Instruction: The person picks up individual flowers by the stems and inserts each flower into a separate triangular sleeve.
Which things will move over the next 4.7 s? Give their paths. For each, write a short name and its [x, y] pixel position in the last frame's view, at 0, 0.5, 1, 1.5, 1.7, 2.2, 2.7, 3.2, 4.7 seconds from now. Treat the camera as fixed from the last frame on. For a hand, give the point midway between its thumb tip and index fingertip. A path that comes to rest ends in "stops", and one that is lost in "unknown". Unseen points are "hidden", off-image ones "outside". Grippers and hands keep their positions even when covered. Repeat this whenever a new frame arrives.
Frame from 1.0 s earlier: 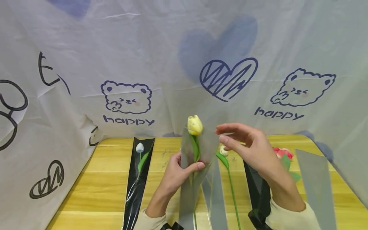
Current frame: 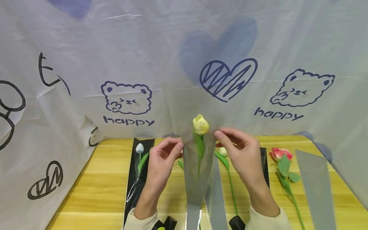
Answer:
yellow tulip: [200, 147] [194, 147] [200, 149] [207, 152] [199, 143] [158, 137] [163, 153] [162, 157] [162, 157]
gray translucent flower sleeve: [198, 172] [193, 174] [206, 173] [214, 175] [207, 164] [166, 162] [165, 179] [164, 182] [163, 174]
white tulip with two leaves: [183, 168] [183, 168] [183, 168] [183, 168] [183, 168] [183, 168] [183, 168] [194, 176] [237, 143]
gray translucent flower sleeve: [216, 195] [216, 195] [216, 195] [216, 195] [216, 195] [216, 195] [216, 195] [216, 195] [215, 180]
left hand: [182, 142] [175, 137] [199, 157] [213, 165] [204, 159] [164, 153] [163, 163] [158, 161] [201, 159]
right hand: [214, 133] [211, 126] [213, 125] [223, 125] [230, 123] [223, 136] [196, 176] [193, 186] [233, 156]

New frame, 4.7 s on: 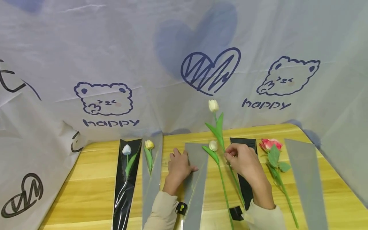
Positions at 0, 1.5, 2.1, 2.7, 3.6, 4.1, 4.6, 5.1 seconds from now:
white tulip with two leaves: [221, 141] [209, 126] [214, 121] [229, 108] [221, 113] [211, 119] [201, 127] [204, 130]
gray translucent flower sleeve: [195, 185] [168, 172] [169, 174] [176, 175] [184, 179] stops
left hand: [191, 156] [180, 152] [182, 149] [188, 156] [193, 155] [195, 153] [196, 151] [197, 155]
right hand: [222, 152] [217, 140] [219, 133] [226, 124] [215, 128] [206, 134] [199, 140] [212, 129]

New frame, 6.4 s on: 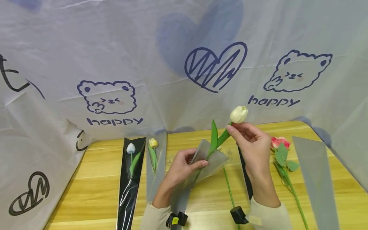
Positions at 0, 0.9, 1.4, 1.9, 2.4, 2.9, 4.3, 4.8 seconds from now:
white tulip with two leaves: [215, 146] [212, 151] [212, 152] [209, 153] [206, 152] [197, 151] [195, 147] [199, 147]
gray translucent flower sleeve: [192, 179] [196, 181] [196, 181] [194, 179] [192, 179] [194, 179] [194, 175] [199, 173]
left hand: [205, 158] [209, 151] [210, 152] [210, 161] [210, 159] [207, 150] [200, 146] [183, 138]
right hand: [226, 126] [219, 130] [221, 129] [218, 131] [212, 133] [199, 128] [208, 130] [206, 134]

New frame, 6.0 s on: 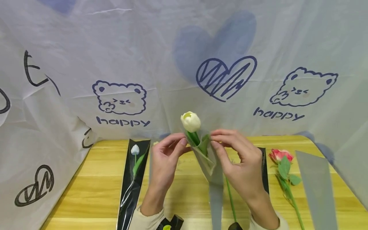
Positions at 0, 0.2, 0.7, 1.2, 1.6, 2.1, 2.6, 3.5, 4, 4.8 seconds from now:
white tulip with two leaves: [202, 149] [196, 153] [182, 164] [175, 165] [171, 172] [197, 157] [189, 157] [193, 165] stops
gray translucent flower sleeve: hidden hidden hidden hidden hidden [197, 165] [191, 179] [193, 186] stops
white tulip with one leaf: [228, 181] [228, 181] [228, 181] [228, 181] [228, 181] [228, 181] [228, 181] [228, 178] [234, 169] [281, 154]
black flower sleeve: [265, 179] [265, 179] [265, 179] [265, 179] [265, 179] [265, 179] [265, 179] [265, 179] [265, 179] [262, 190]
left hand: [186, 138] [187, 139] [186, 141] [178, 133] [179, 133] [202, 154] [191, 160] [181, 160] [203, 165] [244, 162]
right hand: [210, 140] [210, 145] [218, 143] [225, 128] [220, 124] [232, 120] [237, 137] [223, 174] [230, 166] [271, 154]

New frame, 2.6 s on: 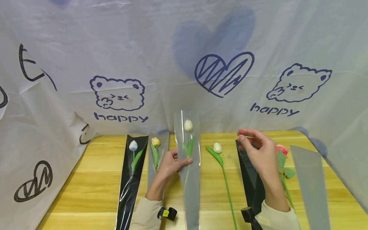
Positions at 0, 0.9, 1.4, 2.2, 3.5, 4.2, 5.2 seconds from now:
white tulip with two leaves: [189, 151] [193, 159] stops
white tulip with one leaf: [224, 172] [225, 172] [230, 163] [276, 149] [272, 147] [260, 146] [308, 124]
black flower sleeve: [252, 182] [252, 182] [252, 182] [258, 183] [228, 175] [215, 172] [213, 176]
left hand: [189, 156] [179, 156] [201, 160] [241, 157] [222, 160] [207, 153] [212, 160]
right hand: [234, 133] [221, 168] [227, 161] [267, 149] [263, 144] [252, 143] [294, 123]

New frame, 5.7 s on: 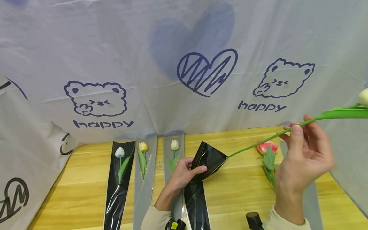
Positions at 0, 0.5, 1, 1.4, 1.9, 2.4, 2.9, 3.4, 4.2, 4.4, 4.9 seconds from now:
white tulip with one leaf: [305, 123] [267, 122] [232, 132] [224, 136] [222, 142] [223, 151] [224, 153] [216, 151] [222, 156] [219, 160] [220, 161]
black flower sleeve: [197, 184] [198, 185] [199, 183] [199, 182] [199, 183] [202, 186] [201, 188] [203, 183] [205, 183] [202, 183] [202, 185]
left hand: [204, 164] [207, 166] [208, 164] [207, 162] [208, 163] [213, 167] [220, 163] [214, 162] [217, 161] [214, 160] [218, 163]
right hand: [291, 121] [255, 123] [225, 134] [219, 138] [216, 143] [218, 153] [218, 156] [229, 139] [227, 138] [223, 142] [225, 141]

